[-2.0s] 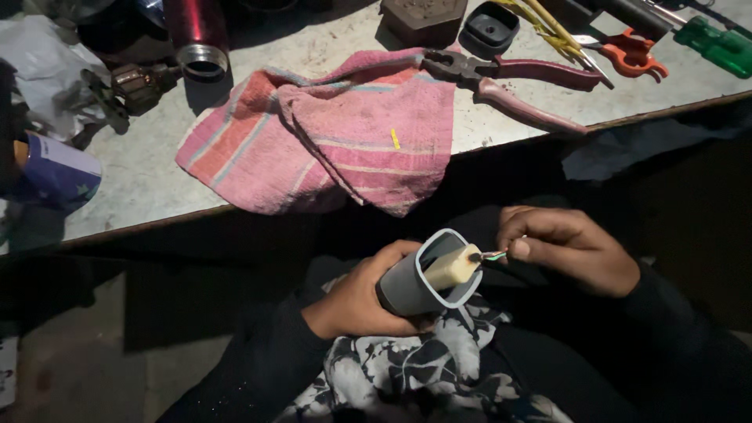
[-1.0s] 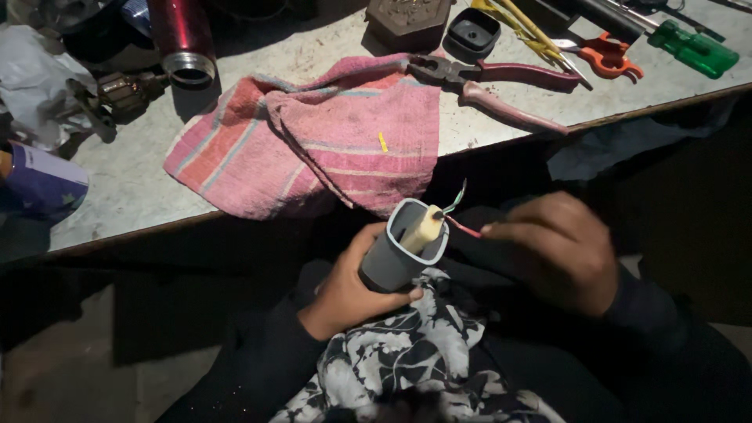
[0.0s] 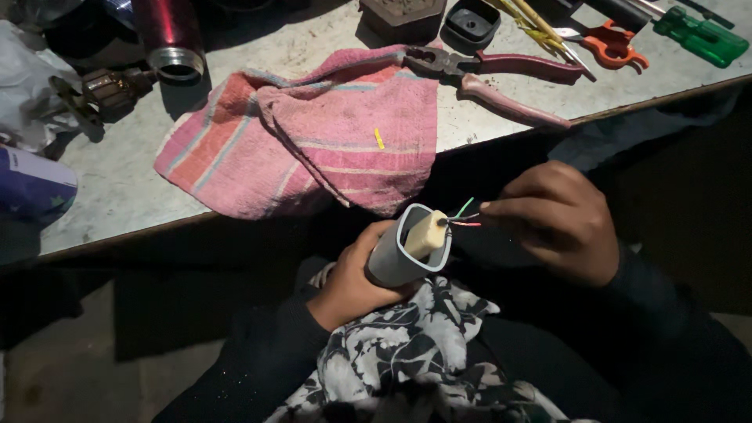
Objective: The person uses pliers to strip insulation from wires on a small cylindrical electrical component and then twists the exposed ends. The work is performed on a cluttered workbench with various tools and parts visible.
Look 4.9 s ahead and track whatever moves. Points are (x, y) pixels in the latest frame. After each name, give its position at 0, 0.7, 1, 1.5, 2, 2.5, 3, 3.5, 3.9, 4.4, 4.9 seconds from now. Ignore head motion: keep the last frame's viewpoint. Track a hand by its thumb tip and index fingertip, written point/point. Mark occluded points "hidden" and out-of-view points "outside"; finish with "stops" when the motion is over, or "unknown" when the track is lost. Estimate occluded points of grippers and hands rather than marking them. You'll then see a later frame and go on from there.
immersion heater with gray handle and wires: (409, 248) (425, 273) (421, 269) (414, 262) (402, 251) (373, 246) (365, 234) (379, 251) (379, 254) (379, 270) (374, 295)
pliers with red and pink handles: (482, 75) (482, 75) (482, 75) (482, 75) (482, 75) (468, 86) (517, 203) (479, 265) (477, 262) (463, 263) (462, 291)
left hand: (417, 291)/(405, 225) (411, 318)/(423, 245) (417, 316)/(419, 243) (414, 309)/(411, 238) (412, 296)/(399, 230) (396, 298)/(369, 224) (392, 276)/(359, 210) (399, 294)/(379, 223) (397, 300)/(383, 228) (405, 322)/(376, 234) (395, 334)/(387, 262)
right hand: (503, 230)/(490, 206) (485, 229)/(483, 218) (501, 231)/(495, 221) (492, 238)/(485, 228) (515, 168)/(512, 145) (483, 94)/(497, 75) (508, 207)/(502, 183) (476, 293)/(464, 243) (493, 271)/(468, 241) (482, 302)/(455, 258) (480, 326)/(443, 301)

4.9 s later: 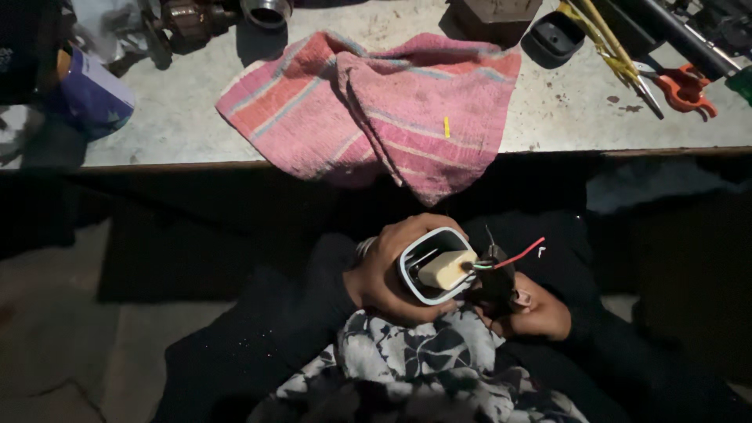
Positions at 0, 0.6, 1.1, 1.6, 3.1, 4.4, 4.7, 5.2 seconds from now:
immersion heater with gray handle and wires: (436, 267) (436, 213) (423, 213) (407, 233) (403, 218) (395, 222) (385, 234) (382, 239)
pliers with red and pink handles: (501, 289) (486, 248) (487, 251) (476, 263) (468, 243) (465, 248) (462, 253) (455, 257)
left hand: (448, 309)/(458, 236) (452, 258)/(456, 188) (441, 255)/(441, 188) (416, 276)/(427, 205) (436, 267)/(403, 182) (405, 269)/(404, 173) (394, 279)/(398, 180) (394, 285)/(397, 184)
right hand: (509, 328)/(473, 297) (491, 308)/(459, 290) (492, 315)/(457, 291) (489, 324)/(452, 300) (466, 285)/(454, 259) (464, 289)/(457, 257) (460, 292)/(453, 256) (455, 303)/(450, 244)

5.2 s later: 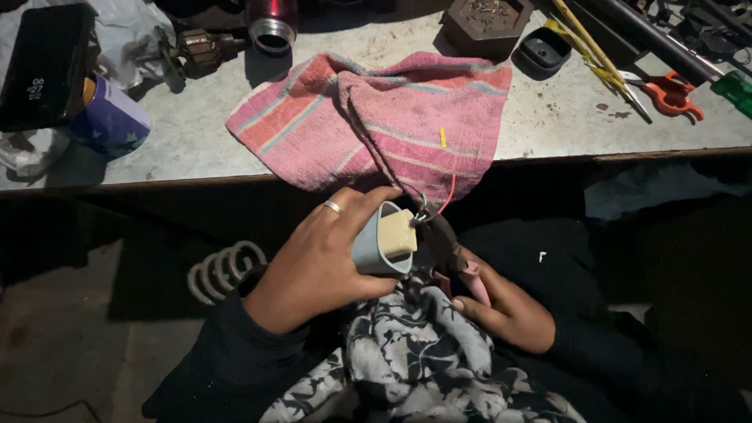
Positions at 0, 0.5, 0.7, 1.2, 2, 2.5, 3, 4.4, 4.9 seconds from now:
immersion heater with gray handle and wires: (382, 240) (406, 228) (410, 227) (438, 214) (437, 189) (452, 201) (461, 215) (454, 239) (447, 225)
pliers with red and pink handles: (454, 258) (471, 257) (469, 255) (481, 250) (501, 224) (513, 230) (514, 239) (512, 258) (507, 254)
left hand: (394, 284)/(394, 188) (437, 259)/(421, 187) (438, 261)/(430, 194) (456, 251)/(464, 187) (477, 225)/(456, 150) (490, 235)/(461, 156) (490, 246)/(469, 167) (477, 276)/(473, 194) (474, 263)/(469, 189)
right hand: (456, 305)/(449, 247) (464, 301)/(444, 273) (479, 299)/(447, 276) (492, 295)/(468, 288) (499, 265)/(480, 231) (520, 271)/(505, 222) (524, 276)/(508, 224) (507, 299)/(494, 283) (505, 295)/(489, 282)

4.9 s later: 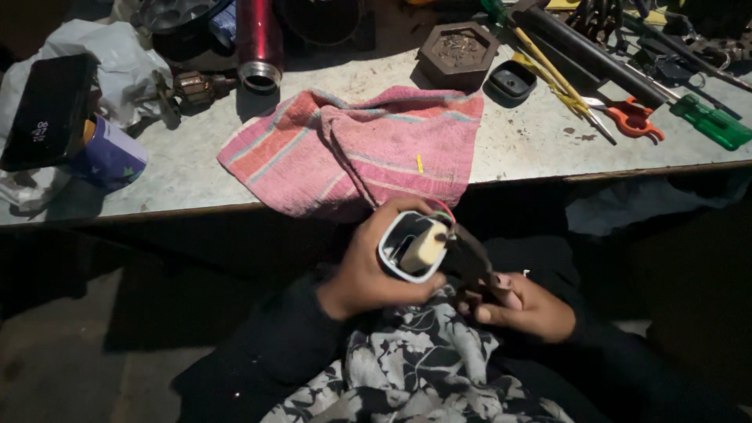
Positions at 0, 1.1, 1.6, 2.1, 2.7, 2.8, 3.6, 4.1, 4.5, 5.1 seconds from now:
immersion heater with gray handle and wires: (412, 247) (399, 250) (391, 251) (370, 258) (381, 263) (382, 267) (384, 287) (390, 289) (390, 288) (363, 277)
pliers with red and pink handles: (482, 273) (464, 291) (474, 272) (473, 275) (479, 283) (481, 279) (479, 288) (473, 298) (476, 295) (478, 307)
left hand: (439, 283)/(432, 212) (415, 295)/(429, 216) (408, 291)/(413, 225) (373, 299)/(393, 243) (378, 299)/(420, 221) (380, 305)/(424, 222) (382, 329)/(433, 236) (385, 332)/(435, 235) (386, 330)/(435, 235) (354, 320)/(406, 246)
right hand: (480, 314)/(466, 301) (479, 330)/(437, 331) (479, 313)/(465, 293) (493, 307)/(480, 250) (482, 316)/(470, 282) (483, 313)/(472, 279) (489, 327)/(472, 310) (488, 335)/(468, 320) (489, 334)/(472, 320) (487, 346)/(460, 317)

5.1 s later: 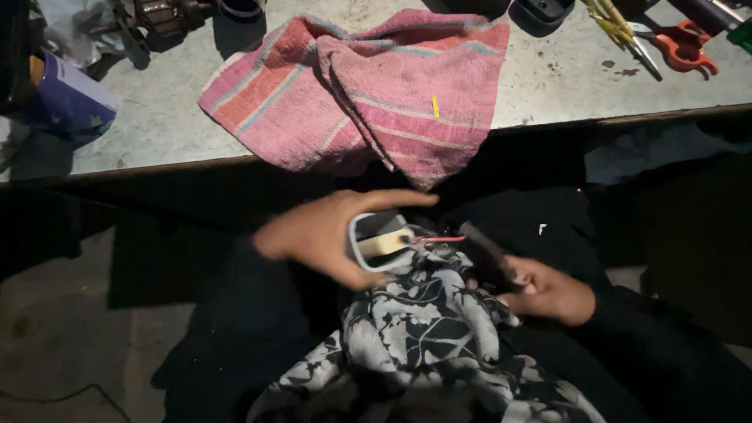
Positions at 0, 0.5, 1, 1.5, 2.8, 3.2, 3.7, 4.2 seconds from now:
immersion heater with gray handle and wires: (380, 241) (318, 220) (413, 251) (420, 249) (428, 257) (433, 263) (424, 254) (420, 244)
pliers with red and pink handles: (497, 266) (501, 239) (501, 261) (501, 246) (512, 279) (512, 283) (511, 261) (499, 267)
left hand: (372, 288)/(428, 205) (317, 271)/(352, 157) (415, 295)/(421, 216) (428, 291)/(462, 201) (423, 297)/(454, 202) (428, 302)/(464, 207) (420, 293)/(463, 198) (419, 281)/(449, 201)
right hand: (506, 306)/(476, 275) (498, 273)/(478, 239) (499, 296)/(490, 278) (499, 284)/(488, 261) (522, 315)/(514, 305) (522, 315)/(496, 294) (507, 300)/(486, 283) (503, 302)/(490, 288)

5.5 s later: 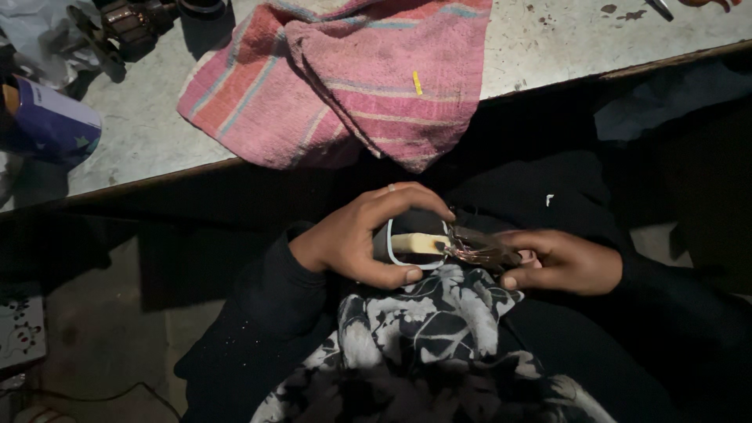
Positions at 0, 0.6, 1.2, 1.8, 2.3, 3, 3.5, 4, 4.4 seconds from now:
immersion heater with gray handle and wires: (414, 240) (413, 222) (368, 180) (357, 178) (392, 204) (398, 219) (355, 192) (330, 149) (319, 124)
pliers with red and pink handles: (498, 250) (512, 234) (577, 189) (507, 200) (491, 215) (492, 223) (504, 199) (521, 12) (510, 12)
left hand: (411, 280)/(446, 214) (423, 262)/(437, 180) (396, 211)/(377, 139) (362, 181)/(355, 130) (423, 221)/(415, 183) (426, 214)/(423, 199) (384, 172)/(375, 162) (345, 107)/(334, 98) (340, 88)/(326, 78)
right hand: (507, 284)/(486, 259) (508, 266)/(501, 257) (569, 181)/(547, 166) (501, 242)/(493, 210) (491, 260)/(480, 226) (492, 267)/(479, 226) (507, 236)/(498, 200) (547, 81)/(536, 9) (542, 40)/outside

